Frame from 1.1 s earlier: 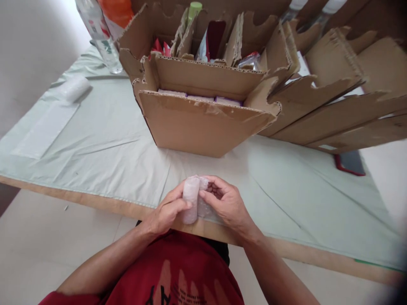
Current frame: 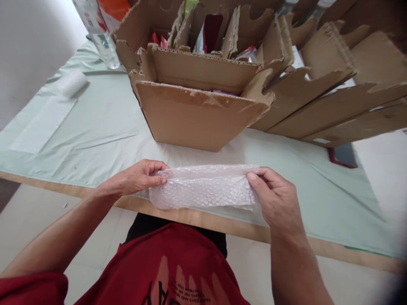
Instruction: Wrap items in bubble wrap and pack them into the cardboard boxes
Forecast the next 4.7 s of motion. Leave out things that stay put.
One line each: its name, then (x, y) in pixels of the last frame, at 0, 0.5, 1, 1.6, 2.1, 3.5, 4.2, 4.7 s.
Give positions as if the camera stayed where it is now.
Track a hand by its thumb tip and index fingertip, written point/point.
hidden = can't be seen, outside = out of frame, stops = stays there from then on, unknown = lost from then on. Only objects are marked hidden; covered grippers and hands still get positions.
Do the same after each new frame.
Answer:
bubble wrap sheet: (203, 187) (200, 183) (206, 181) (189, 179) (192, 185) (194, 190) (188, 200) (203, 215)
left hand: (170, 181)/(171, 179) (170, 174)/(168, 169) (185, 182)/(198, 174) (182, 199)/(186, 173) (175, 198)/(179, 173) (159, 174)/(158, 148) (152, 187)/(151, 173) (148, 191)/(157, 185)
right hand: (248, 173)/(246, 178) (233, 177)/(236, 172) (230, 171)/(223, 159) (204, 176)/(205, 160) (217, 180)/(221, 161) (230, 185)/(234, 163) (231, 197)/(225, 188) (260, 202)/(252, 193)

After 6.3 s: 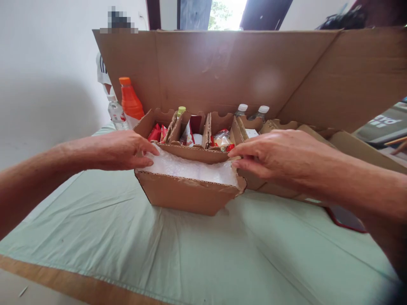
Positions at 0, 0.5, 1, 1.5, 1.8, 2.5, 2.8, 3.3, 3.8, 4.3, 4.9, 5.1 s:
bubble wrap sheet: (191, 169) (184, 170) (191, 169) (189, 172) (148, 250) (95, 198) (58, 176) (99, 145) (124, 130) stops
cardboard box with purple-edged white packs: (189, 182) (189, 182) (189, 182) (189, 185) (149, 254) (97, 213) (66, 191) (100, 156) (120, 140) (119, 143) stops

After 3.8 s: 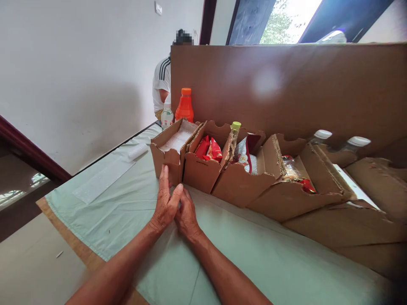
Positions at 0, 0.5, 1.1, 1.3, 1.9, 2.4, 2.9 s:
left hand: (181, 185)/(168, 166) (180, 190)/(171, 168) (171, 183)/(162, 166) (171, 183)/(163, 167) (172, 187)/(160, 172) (184, 212)/(181, 191) (222, 257)/(213, 228)
right hand: (172, 199)/(169, 187) (179, 195)/(174, 195) (209, 168)/(204, 168) (208, 170)/(206, 164) (287, 270)/(282, 252) (290, 291)/(295, 267) outside/(301, 295)

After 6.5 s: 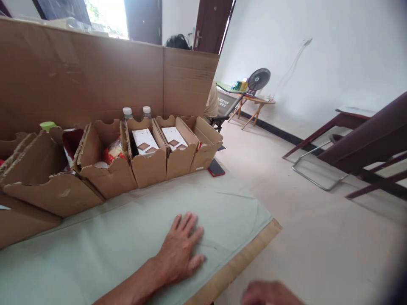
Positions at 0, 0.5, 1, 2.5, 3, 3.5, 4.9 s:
bubble wrap sheet: hidden hidden (211, 125) outside outside (105, 249) (112, 246)

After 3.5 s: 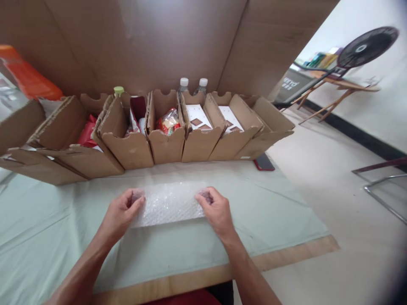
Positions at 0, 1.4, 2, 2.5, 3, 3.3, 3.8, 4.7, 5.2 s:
bubble wrap sheet: hidden hidden hidden (232, 156) (167, 214) (162, 216) (171, 228) (174, 206) (174, 206)
left hand: (145, 198)/(145, 195) (168, 215)/(176, 210) (168, 215)/(176, 211) (171, 218)/(178, 207) (153, 221)/(154, 197) (150, 228)/(156, 208) unknown
right hand: (197, 194)/(200, 197) (228, 137)/(232, 136) (221, 130)/(226, 128) (281, 149)/(274, 157) (188, 220)/(182, 223) (189, 221)/(178, 224) (193, 244)/(199, 199) (221, 199)/(230, 185) (202, 114)/(206, 120)

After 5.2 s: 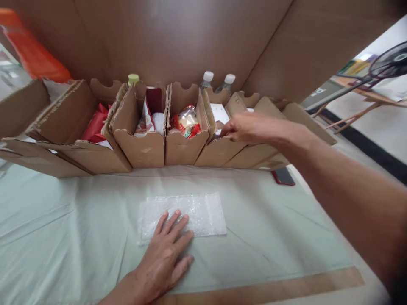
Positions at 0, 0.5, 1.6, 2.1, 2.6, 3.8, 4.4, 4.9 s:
bubble wrap sheet: hidden hidden (182, 245) outside (187, 249) (165, 217) stops
bubble wrap sheet: hidden hidden hidden hidden hidden hidden (198, 205) (160, 245)
left hand: (185, 256)/(195, 236) (182, 251)/(194, 234) (169, 265)/(171, 235) unknown
right hand: (225, 117)/(231, 125) (210, 135)/(218, 136) (231, 244)/(219, 234) (237, 292)/(215, 224) (238, 235)/(236, 222) (175, 137)/(179, 132) (216, 215)/(211, 200) (179, 261)/(171, 268)

